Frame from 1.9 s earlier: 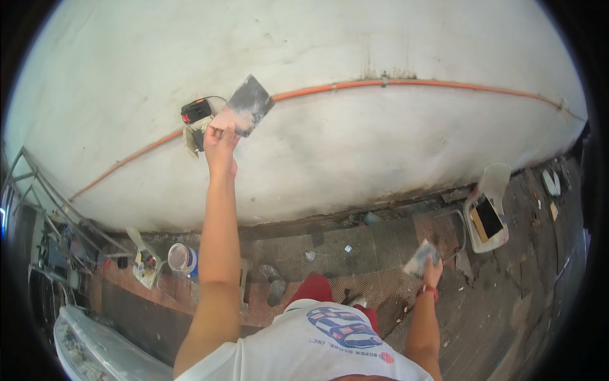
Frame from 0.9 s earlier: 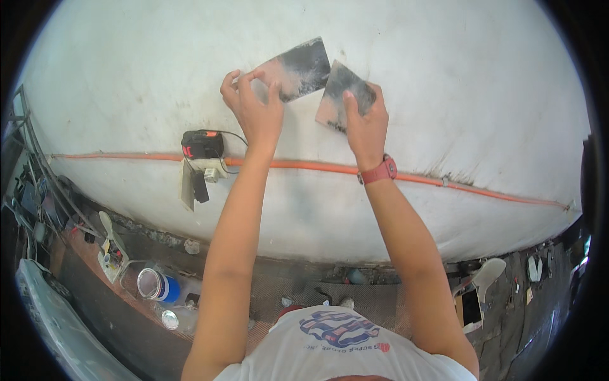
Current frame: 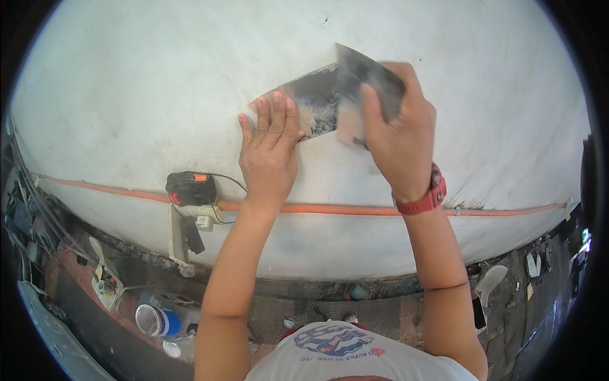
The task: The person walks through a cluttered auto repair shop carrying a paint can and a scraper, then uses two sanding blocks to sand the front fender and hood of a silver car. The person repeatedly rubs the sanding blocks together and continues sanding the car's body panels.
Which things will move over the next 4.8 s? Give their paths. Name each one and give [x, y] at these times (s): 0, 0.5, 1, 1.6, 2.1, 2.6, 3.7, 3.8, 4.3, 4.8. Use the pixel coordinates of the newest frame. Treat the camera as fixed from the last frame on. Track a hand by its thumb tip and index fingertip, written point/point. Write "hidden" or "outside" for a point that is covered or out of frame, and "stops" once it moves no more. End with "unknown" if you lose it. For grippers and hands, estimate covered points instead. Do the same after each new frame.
metal putty scraper blade with pink residue: [301, 105] [306, 104] [297, 114] [303, 97] [302, 101] [291, 97] [294, 98] [289, 99] [271, 96] [286, 114]
metal putty scraper blade with pink residue: [366, 95] [363, 83] [281, 91] [332, 115] [345, 127] [322, 126] [386, 145] [378, 141] [388, 132] [383, 131]
left hand: [297, 130]/[291, 97] [297, 132]/[293, 99] [298, 135]/[287, 97] [298, 132]/[274, 92] [295, 133]/[273, 94] [286, 129]/[258, 91] [297, 142]/[279, 94] [305, 144]/[279, 93] [277, 124]/[270, 97] [300, 121]/[262, 115]
right hand: [366, 81]/[372, 66] [360, 71]/[361, 57] [301, 87]/[297, 70] [341, 114]/[340, 101] [340, 121]/[339, 107] [326, 128]/[326, 113] [379, 138]/[382, 114] [380, 131]/[384, 107] [387, 119]/[385, 93] [385, 118]/[392, 103]

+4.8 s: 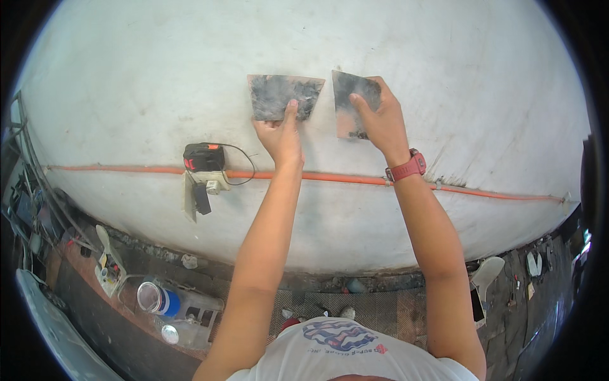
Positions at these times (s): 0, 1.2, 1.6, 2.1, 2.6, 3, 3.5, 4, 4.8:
metal putty scraper blade with pink residue: [355, 105] [285, 74] [278, 74] [265, 73] [272, 76] [277, 82] [260, 85] [325, 116] [334, 114]
left hand: [295, 101]/[267, 99] [294, 114]/[276, 83] [295, 117]/[278, 85] [296, 118]/[281, 86] [290, 118]/[269, 92] [292, 118]/[273, 94] [290, 118]/[269, 94] [296, 113]/[266, 102] [294, 122]/[290, 95]
right hand: [354, 94]/[361, 85] [292, 75]/[291, 65] [283, 70]/[282, 59] [272, 69]/[267, 57] [277, 73]/[273, 60] [277, 77]/[272, 67] [268, 84]/[266, 72] [325, 110]/[332, 101] [336, 111]/[342, 105]

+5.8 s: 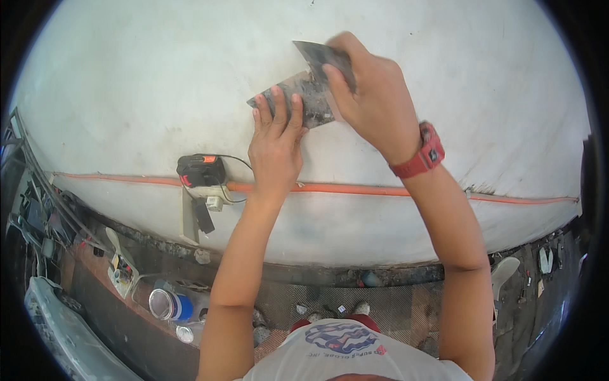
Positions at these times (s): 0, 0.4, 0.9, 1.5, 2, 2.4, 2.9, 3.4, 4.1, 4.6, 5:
metal putty scraper blade with pink residue: [295, 100] [293, 98] [294, 103] [294, 96] [296, 99] [311, 96] [417, 90] [363, 109] [361, 98] [360, 92] [332, 86]
metal putty scraper blade with pink residue: [327, 74] [330, 79] [288, 77] [382, 108] [363, 146] [352, 117] [296, 100] [299, 96] [306, 100] [302, 100] [309, 106]
left hand: [301, 127]/[299, 95] [299, 123]/[287, 89] [303, 122]/[280, 85] [299, 121]/[257, 87] [289, 119]/[265, 102] [289, 145]/[299, 129] [274, 118]/[272, 116] [283, 113]/[266, 87] [303, 129]/[289, 97] [303, 129]/[289, 96] [309, 129]/[297, 96]
right hand: [336, 70]/[338, 58] [330, 72]/[328, 58] [294, 71]/[297, 52] [405, 94]/[390, 81] [376, 140]/[367, 114] [371, 118]/[367, 94] [422, 85]/[447, 66] [364, 108]/[386, 90] [365, 95]/[378, 76] [357, 86]/[364, 63] [331, 85]/[322, 61]

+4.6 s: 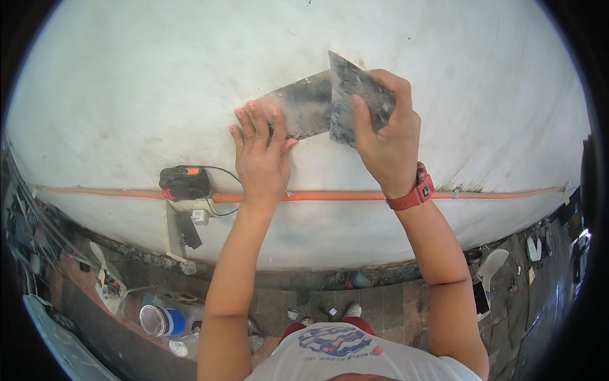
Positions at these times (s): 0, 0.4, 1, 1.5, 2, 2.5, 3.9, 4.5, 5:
metal putty scraper blade with pink residue: [358, 101] [330, 95] [337, 101] [378, 132] [439, 140] [437, 104] [369, 116] [372, 113] [370, 93]
metal putty scraper blade with pink residue: [293, 109] [300, 114] [301, 112] [303, 111] [270, 112] [303, 96] [307, 101] stops
left hand: [293, 138]/[279, 104] [300, 138]/[288, 104] [297, 138]/[270, 99] [308, 144]/[272, 100] [273, 133]/[249, 110] [316, 109]/[256, 96] [292, 125]/[305, 88] stops
right hand: [355, 95]/[363, 71] [328, 93]/[320, 68] [338, 102]/[339, 73] [373, 128]/[371, 102] [459, 157]/[448, 145] [421, 159]/[426, 116] [375, 111]/[383, 104] [379, 106]/[384, 100] [375, 87]/[380, 79]

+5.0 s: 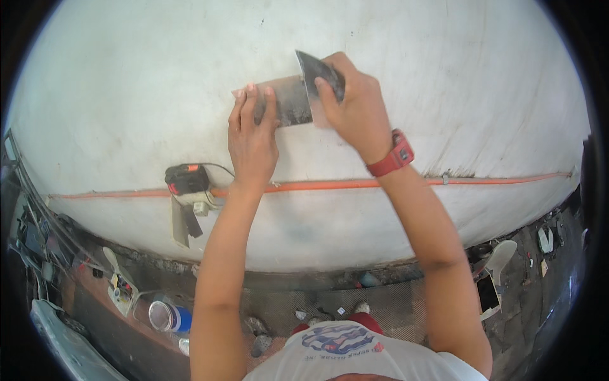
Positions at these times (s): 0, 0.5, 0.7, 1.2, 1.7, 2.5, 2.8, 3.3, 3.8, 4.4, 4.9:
metal putty scraper blade with pink residue: [320, 87] [309, 89] [306, 90] [302, 92] [298, 90] [264, 89] [261, 90] [264, 92] [272, 94] [264, 73] [288, 107]
metal putty scraper blade with pink residue: [279, 102] [279, 103] [270, 105] [272, 104] [269, 103] [270, 104] [267, 104] [268, 107] [274, 108] [276, 104] [265, 103]
left hand: [270, 123]/[273, 88] [271, 121]/[272, 88] [268, 122]/[268, 89] [272, 119]/[252, 89] [272, 121]/[248, 90] [272, 122]/[250, 87] [270, 123]/[249, 88] [268, 125]/[252, 88] [268, 125]/[257, 87] [266, 124]/[248, 87] [263, 124]/[249, 89]
right hand: [324, 81]/[327, 74] [308, 80]/[310, 71] [308, 82]/[311, 71] [305, 87]/[310, 79] [296, 83]/[296, 73] [267, 84]/[265, 71] [261, 81]/[259, 68] [263, 82]/[263, 71] [272, 88]/[273, 78] [264, 69]/[256, 54] [285, 103]/[287, 94]

